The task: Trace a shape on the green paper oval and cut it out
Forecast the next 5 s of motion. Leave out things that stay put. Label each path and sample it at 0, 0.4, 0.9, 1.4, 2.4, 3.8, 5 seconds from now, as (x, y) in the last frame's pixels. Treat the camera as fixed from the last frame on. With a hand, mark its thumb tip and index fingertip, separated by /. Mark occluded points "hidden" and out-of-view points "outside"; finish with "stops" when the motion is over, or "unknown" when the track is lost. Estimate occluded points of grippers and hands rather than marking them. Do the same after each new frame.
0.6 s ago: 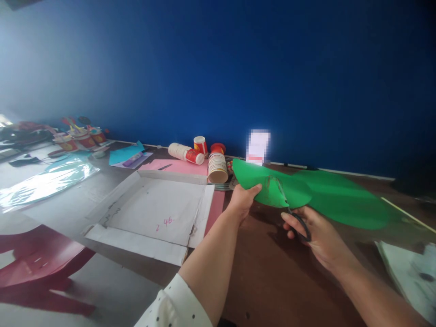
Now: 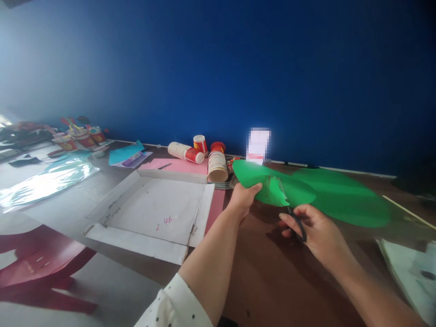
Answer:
green paper oval with traced shape: (274, 183) (275, 183) (277, 184) (280, 186) (286, 182) stops
black-handled scissors: (288, 208) (289, 207) (290, 208) (290, 210) (297, 208) stops
right hand: (279, 213)/(292, 218) (279, 213)/(290, 215) (280, 212)/(289, 211) (279, 217)/(290, 218) (290, 214)/(290, 223) stops

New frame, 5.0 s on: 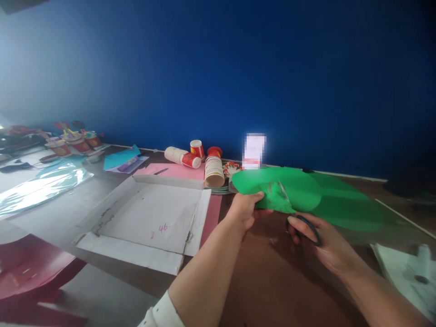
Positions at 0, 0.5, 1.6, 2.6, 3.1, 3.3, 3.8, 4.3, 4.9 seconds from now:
green paper oval with traced shape: (279, 189) (280, 190) (284, 190) (280, 187) (283, 182) (284, 181) (288, 182) (287, 182) (281, 185)
black-handled scissors: (293, 212) (293, 212) (295, 210) (307, 206) stops
left hand: (267, 192)/(263, 187) (276, 196)/(275, 195) (262, 182)/(264, 189) (285, 199)/(272, 188) (279, 196)/(268, 185) (279, 196)/(269, 185) (281, 197)/(270, 184) (282, 197)/(270, 185) (289, 203)/(279, 197)
right hand: (287, 221)/(288, 229) (285, 220)/(279, 222) (284, 217)/(290, 229) (298, 209)/(302, 223) (299, 211)/(301, 224) (299, 211)/(303, 227) (296, 214)/(300, 225) (294, 217)/(288, 208) (297, 213)/(290, 210)

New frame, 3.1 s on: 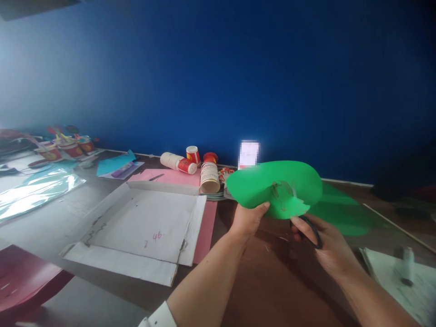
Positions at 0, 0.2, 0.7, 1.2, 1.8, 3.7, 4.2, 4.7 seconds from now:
left hand: (272, 201)/(262, 191) (272, 202)/(263, 191) (274, 203)/(264, 190) (275, 203)/(264, 191) (283, 209)/(273, 203) (290, 213)/(285, 221) (288, 212)/(282, 217) (287, 212)/(282, 212)
right hand: (292, 217)/(294, 229) (292, 217)/(297, 232) (290, 220)/(294, 230) (288, 223)/(282, 214) (290, 219)/(284, 216) (292, 220)/(290, 228) unknown

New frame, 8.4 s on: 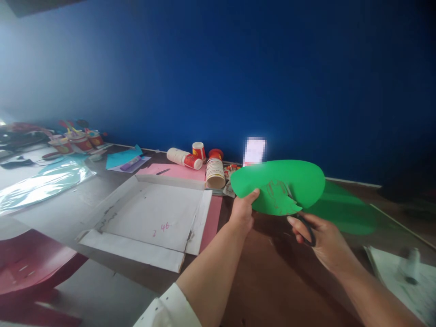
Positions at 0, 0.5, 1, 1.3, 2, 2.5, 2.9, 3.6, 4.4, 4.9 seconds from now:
right hand: (286, 219)/(288, 225) (284, 220)/(288, 224) (284, 220)/(288, 226) (284, 220)/(288, 226) (286, 220)/(287, 224) (285, 219)/(289, 228) (287, 218)/(291, 228) (286, 220)/(290, 228) (288, 217)/(293, 230) (291, 218)/(296, 232)

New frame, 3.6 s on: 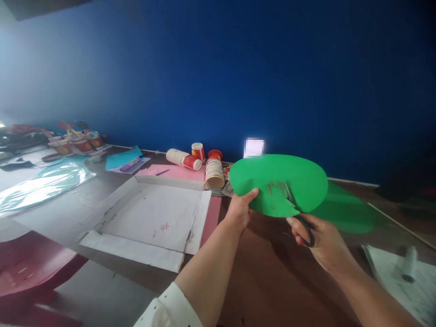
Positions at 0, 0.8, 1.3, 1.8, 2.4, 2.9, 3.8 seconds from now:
green paper oval with traced shape: (279, 184) (282, 186) (283, 186) (284, 187) (286, 186) (286, 185) (292, 190)
black-handled scissors: (296, 211) (299, 210) (300, 210) (300, 211) (302, 209) (302, 210) (306, 212)
left hand: (260, 188)/(254, 182) (264, 191)/(258, 185) (265, 191)/(258, 184) (265, 192)/(258, 185) (267, 192)/(260, 185) (266, 191)/(259, 185) (274, 197)/(267, 190)
right hand: (285, 220)/(289, 227) (287, 217)/(292, 230) (290, 218)/(295, 231) (288, 217)/(295, 230) (292, 217)/(299, 232) stops

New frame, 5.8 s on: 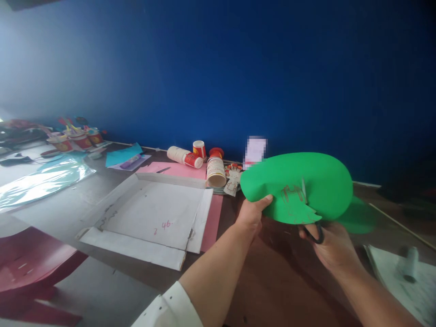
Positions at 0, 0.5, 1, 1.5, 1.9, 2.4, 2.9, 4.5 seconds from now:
green paper oval with traced shape: (297, 187) (296, 185) (296, 185) (289, 190) (293, 189) (306, 188) (307, 189) (310, 184)
left hand: (276, 194)/(268, 187) (275, 193)/(267, 186) (273, 193)/(267, 186) (260, 182)/(256, 181) (260, 186)/(260, 187) (259, 170)/(249, 152) (275, 168)/(260, 151) (267, 198)/(268, 210)
right hand: (293, 218)/(305, 230) (292, 218)/(307, 233) (293, 219)/(305, 234) (291, 219)/(301, 236) (291, 216)/(298, 235) (293, 209)/(290, 212) (294, 213)/(301, 230) (297, 209)/(303, 230)

